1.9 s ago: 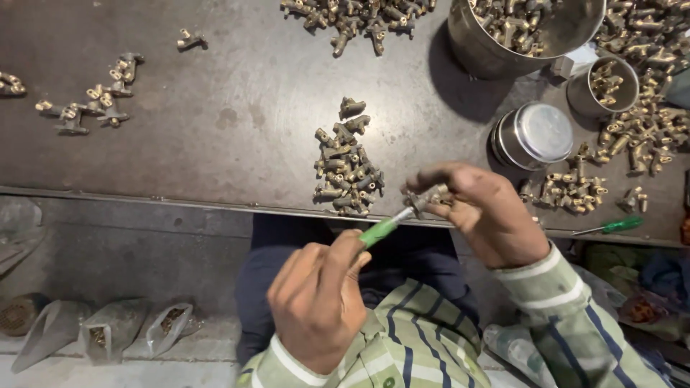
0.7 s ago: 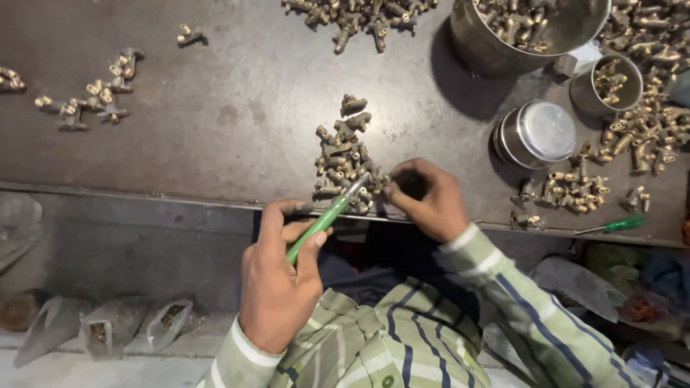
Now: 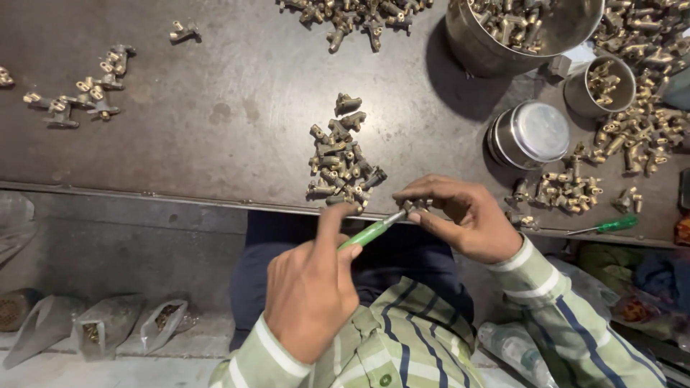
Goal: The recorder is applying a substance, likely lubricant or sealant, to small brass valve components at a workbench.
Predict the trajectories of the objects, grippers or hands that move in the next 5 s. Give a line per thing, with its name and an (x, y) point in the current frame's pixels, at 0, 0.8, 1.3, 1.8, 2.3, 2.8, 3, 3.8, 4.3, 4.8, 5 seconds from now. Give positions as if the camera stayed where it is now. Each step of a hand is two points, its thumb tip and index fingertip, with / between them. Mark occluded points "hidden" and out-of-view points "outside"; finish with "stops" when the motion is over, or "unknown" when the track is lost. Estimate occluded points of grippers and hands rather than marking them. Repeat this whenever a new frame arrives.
green-handled tool: (367, 235) (334, 251) (402, 248) (457, 287) (462, 280) (374, 224) (344, 227) (354, 243) (370, 242) (370, 236) (371, 236)
small brass valve: (416, 205) (364, 205) hidden hidden hidden (418, 209) (413, 188) (411, 211) (421, 196) (423, 195) (458, 160)
left hand: (350, 247)/(352, 209) (330, 261)/(313, 228) (392, 262)/(365, 205) (344, 251)/(388, 190) (337, 237)/(397, 188) (382, 254)/(350, 205) (319, 248)/(304, 216) (325, 252)/(317, 221) (342, 259)/(339, 231) (365, 245)/(358, 213) (355, 248)/(346, 216)
right hand: (416, 220)/(401, 197) (379, 200)/(371, 182) (418, 227)/(392, 211) (427, 245)/(403, 219) (433, 233)/(406, 210) (394, 194)/(378, 191) (429, 176)/(406, 170) (434, 204)/(418, 171) (437, 190)/(425, 180) (441, 186)/(432, 180) (478, 155)/(460, 148)

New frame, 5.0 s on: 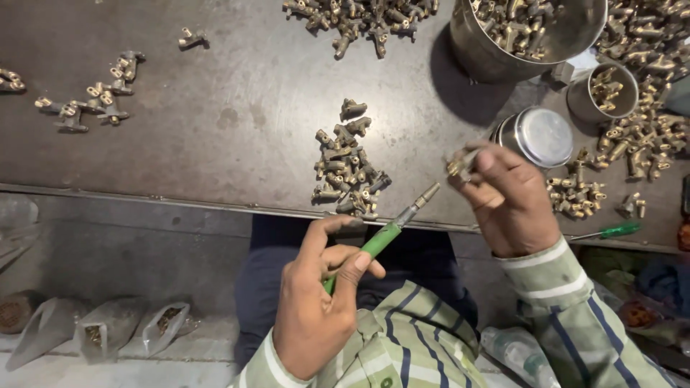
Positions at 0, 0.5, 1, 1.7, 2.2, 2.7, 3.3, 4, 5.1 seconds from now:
green-handled tool: (377, 241) (368, 238) (392, 209) (350, 231) (378, 237) (305, 257) (393, 234) (452, 290) (441, 254)
small brass valve: (463, 166) (417, 210) (443, 185) hidden hidden hidden hidden hidden hidden
small brass valve: hidden hidden hidden (428, 187) (419, 203) (334, 224) hidden hidden hidden
left hand: (362, 253)/(353, 221) (352, 255)/(347, 230) (376, 218)/(369, 169) (341, 243)/(326, 209) (357, 249)/(354, 217) (294, 270)/(280, 246) (387, 255)/(353, 206) (360, 262)/(386, 186) (337, 229)/(334, 170)
right hand: (483, 162)/(464, 154) (433, 199)/(419, 195) (445, 183)/(434, 178) (443, 189)/(430, 174) (431, 207)/(413, 201) (402, 189)/(385, 180) (426, 218)/(404, 208) (429, 246)/(402, 222) (435, 203)/(398, 194)

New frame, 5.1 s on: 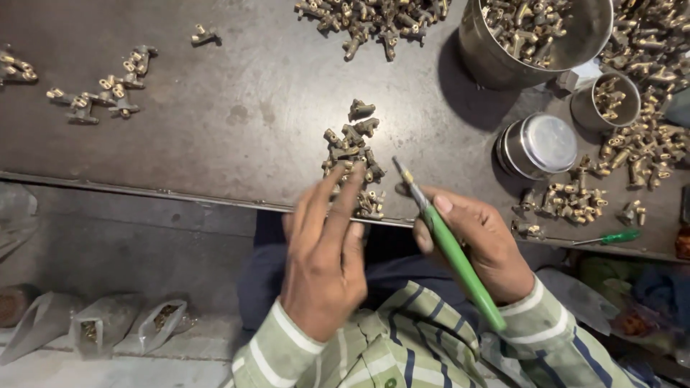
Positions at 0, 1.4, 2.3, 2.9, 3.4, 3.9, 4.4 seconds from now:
green-handled tool: (453, 253) (385, 224) (392, 238) (385, 234) (381, 243) (372, 242) (382, 189)
small brass valve: hidden (435, 195) (461, 178) (451, 177) (444, 209) (419, 227) hidden
left hand: (352, 225)/(355, 166) (352, 250)/(358, 227) (367, 249)/(361, 220) (369, 250)/(361, 223) (367, 253)/(352, 228) (349, 246)/(342, 208) (361, 202)/(346, 162)
right hand: (448, 202)/(411, 193) (447, 198)/(432, 187) (475, 181)/(460, 172) (469, 176)/(448, 158) (472, 183)/(448, 181) (455, 193)/(439, 186) (403, 201)/(398, 187)

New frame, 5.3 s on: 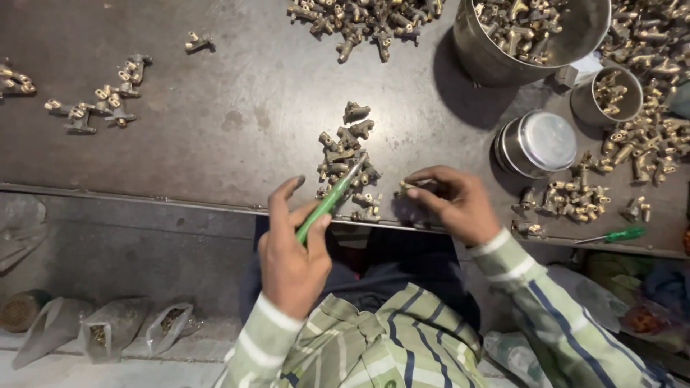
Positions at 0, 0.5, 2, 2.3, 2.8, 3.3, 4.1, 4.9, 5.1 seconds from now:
green-handled tool: (332, 197) (340, 181) (341, 184) (341, 184) (341, 184) (341, 184) (341, 184) (330, 181) (332, 203)
round steel grease tin: (540, 143) (530, 143) (503, 191) (499, 202) (490, 205) (491, 189) (470, 167) (512, 147) (512, 147)
small brass valve: (408, 190) (390, 189) (390, 189) (390, 189) (390, 189) (390, 189) (390, 189) (389, 191) (418, 193)
left hand: (321, 216)/(299, 179) (327, 207)/(310, 169) (426, 236)/(452, 170) (415, 229)/(469, 170) (426, 270)/(473, 205) (470, 312)/(475, 222) (395, 272)/(375, 199) (311, 198)/(277, 158) (313, 214)/(278, 171)
right hand: (414, 191)/(411, 178) (510, 153)/(554, 121) (559, 164)/(495, 154) (560, 164)/(498, 159) (543, 164)/(482, 163) (550, 161)/(495, 153) (441, 188)/(461, 137) (398, 184)/(402, 175) (430, 182)/(419, 173)

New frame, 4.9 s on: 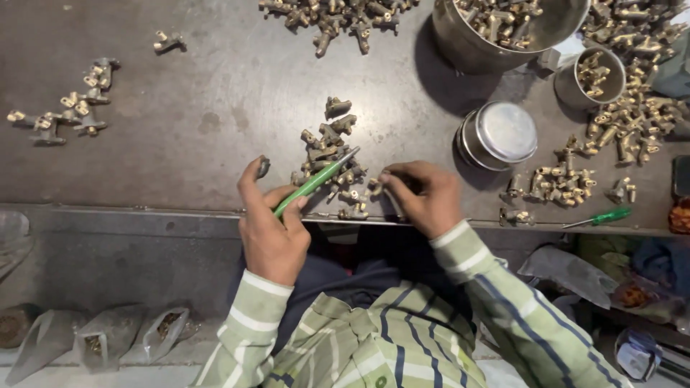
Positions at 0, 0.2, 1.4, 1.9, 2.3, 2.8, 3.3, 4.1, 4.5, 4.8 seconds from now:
green-handled tool: (315, 181) (318, 204) (308, 263) (374, 260) (458, 264) (461, 293) (458, 293) (368, 234) (363, 240) (357, 242)
small brass valve: (377, 186) (406, 188) (342, 223) (403, 273) hidden hidden hidden (417, 215) (437, 185) (428, 196)
left hand: (296, 200)/(258, 160) (298, 216)/(260, 174) (302, 275)/(280, 245) (360, 260)/(351, 221) (351, 276)/(347, 218) (368, 277)/(367, 217) (352, 269)/(360, 217) (362, 262)/(330, 222) (344, 261)/(333, 228) (328, 256)/(316, 218)
right hand: (386, 180)/(389, 170) (418, 176)/(406, 167) (388, 189)/(377, 177) (407, 228)/(382, 219) (431, 227)/(413, 205) (422, 254)/(400, 226) (417, 252)/(397, 226) (395, 211)/(389, 201) (463, 167)/(439, 161) (451, 192)/(422, 170)

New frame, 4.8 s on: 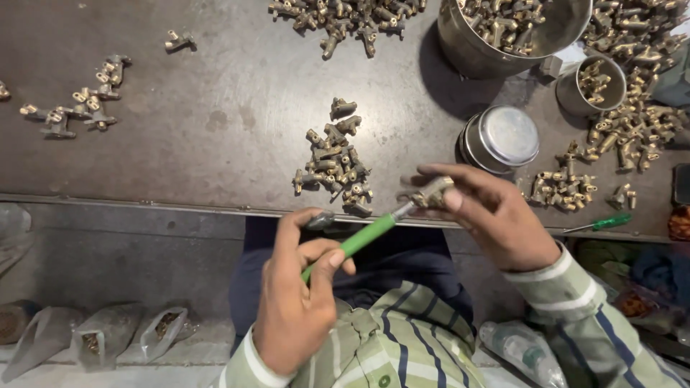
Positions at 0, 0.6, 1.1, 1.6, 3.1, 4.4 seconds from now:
green-handled tool: (361, 238) (350, 240) (384, 248) (371, 244) (342, 254) (306, 249)
small brass valve: (432, 193) (421, 199) (431, 194) (430, 189) (416, 204) hidden
left hand: (333, 250)/(322, 214) (326, 246)/(317, 209) (363, 258)/(361, 236) (366, 251)/(347, 215) (336, 262)/(313, 229) (295, 265)/(272, 235)
right hand: (454, 191)/(426, 169) (434, 194)/(422, 184) (445, 189)/(434, 178) (448, 182)/(433, 165) (430, 208)/(418, 189) (372, 204)/(371, 199)

